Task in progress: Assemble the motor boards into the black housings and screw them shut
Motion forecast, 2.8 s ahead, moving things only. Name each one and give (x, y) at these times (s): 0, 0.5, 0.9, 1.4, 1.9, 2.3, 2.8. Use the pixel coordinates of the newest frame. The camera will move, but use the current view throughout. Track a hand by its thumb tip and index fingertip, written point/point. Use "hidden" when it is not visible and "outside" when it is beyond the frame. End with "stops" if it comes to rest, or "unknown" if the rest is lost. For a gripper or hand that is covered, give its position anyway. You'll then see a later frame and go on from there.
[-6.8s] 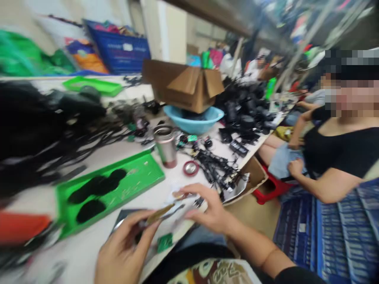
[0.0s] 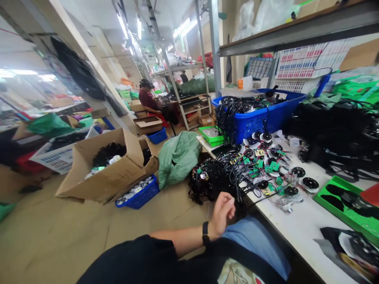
white foil snack packet: hidden (372, 278) outside outside outside outside outside
left hand: (234, 199)/(233, 201) (351, 282)/(352, 251) (364, 265)/outside (374, 255)/outside outside outside outside

